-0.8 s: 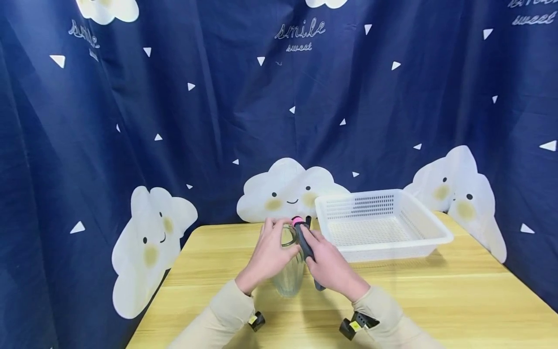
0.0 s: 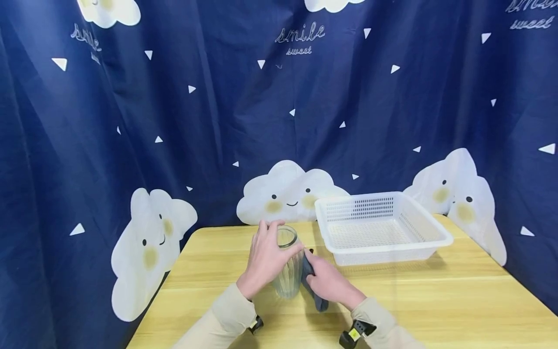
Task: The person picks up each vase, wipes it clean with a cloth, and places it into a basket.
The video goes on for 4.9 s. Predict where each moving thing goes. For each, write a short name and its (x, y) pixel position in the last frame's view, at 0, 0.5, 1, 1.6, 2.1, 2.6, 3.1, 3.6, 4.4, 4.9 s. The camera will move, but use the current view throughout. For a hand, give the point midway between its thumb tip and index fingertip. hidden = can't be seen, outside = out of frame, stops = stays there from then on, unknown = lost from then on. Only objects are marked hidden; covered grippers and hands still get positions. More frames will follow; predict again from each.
dark gray cloth with pink lining: (311, 280) (308, 260) (308, 287) (309, 256) (308, 277) (309, 274) (307, 255) (309, 285) (313, 259) (311, 286)
right hand: (305, 260) (302, 247) (301, 269) (304, 244) (302, 261) (303, 257) (301, 243) (302, 269) (309, 246) (307, 269)

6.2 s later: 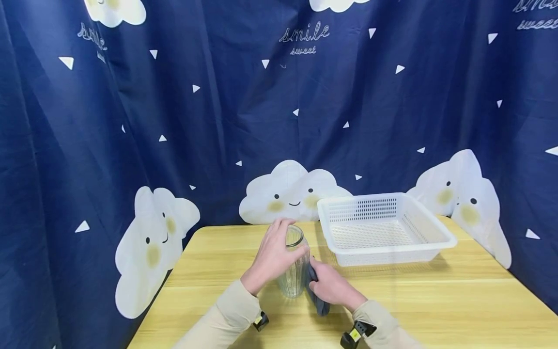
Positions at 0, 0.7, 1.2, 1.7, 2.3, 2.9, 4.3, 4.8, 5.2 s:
dark gray cloth with pink lining: (313, 285) (315, 251) (314, 283) (316, 268) (314, 261) (314, 281) (314, 285) (315, 264) (316, 270)
right hand: (309, 266) (311, 239) (310, 265) (311, 251) (309, 246) (310, 264) (311, 269) (312, 248) (312, 256)

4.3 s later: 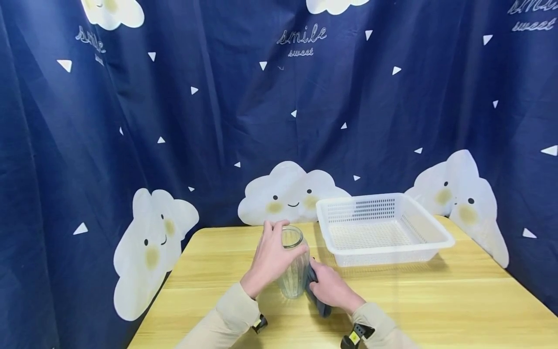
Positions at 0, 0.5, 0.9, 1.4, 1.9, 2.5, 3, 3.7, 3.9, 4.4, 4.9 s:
dark gray cloth with pink lining: (313, 286) (314, 264) (314, 271) (313, 284) (314, 259) (313, 286) (313, 277) (314, 277) (313, 288) (313, 275) (312, 260)
right hand: (310, 270) (310, 248) (310, 256) (310, 267) (311, 246) (310, 269) (310, 259) (308, 261) (308, 271) (309, 257) (307, 248)

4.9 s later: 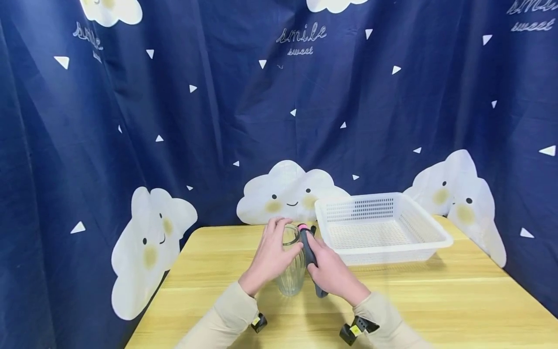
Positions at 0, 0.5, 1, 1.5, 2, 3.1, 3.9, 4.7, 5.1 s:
dark gray cloth with pink lining: (311, 260) (311, 283) (311, 252) (311, 283) (313, 272) (312, 282) (315, 260) (314, 275) (314, 250)
right hand: (306, 248) (308, 265) (308, 240) (307, 265) (308, 254) (308, 266) (308, 244) (310, 258) (308, 237)

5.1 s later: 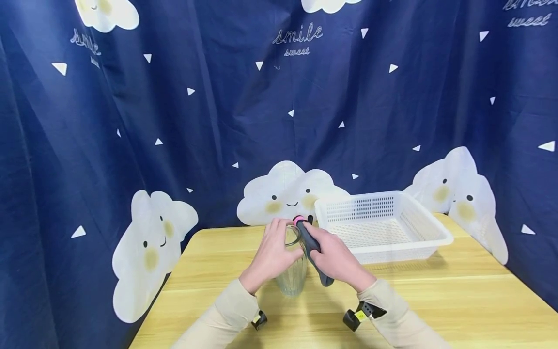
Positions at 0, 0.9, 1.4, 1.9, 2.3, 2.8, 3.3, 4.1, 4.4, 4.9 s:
dark gray cloth with pink lining: (313, 250) (313, 280) (311, 252) (312, 286) (311, 267) (311, 258) (312, 282) (310, 256) (311, 284) (311, 267)
right hand: (307, 237) (307, 263) (306, 239) (308, 269) (307, 250) (304, 243) (307, 266) (305, 243) (305, 265) (306, 250)

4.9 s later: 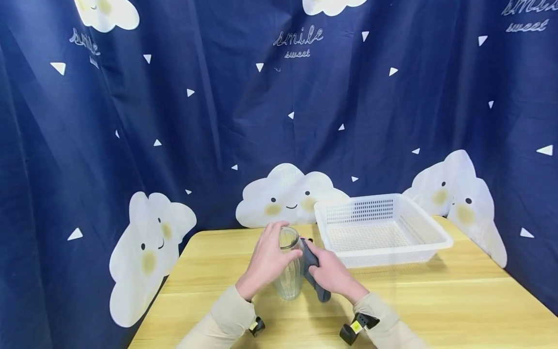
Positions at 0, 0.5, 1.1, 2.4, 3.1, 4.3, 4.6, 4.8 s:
dark gray cloth with pink lining: (311, 269) (311, 258) (312, 283) (311, 285) (309, 252) (310, 253) (309, 256) (311, 266)
right hand: (307, 253) (304, 244) (307, 267) (307, 268) (304, 240) (305, 239) (303, 243) (305, 252)

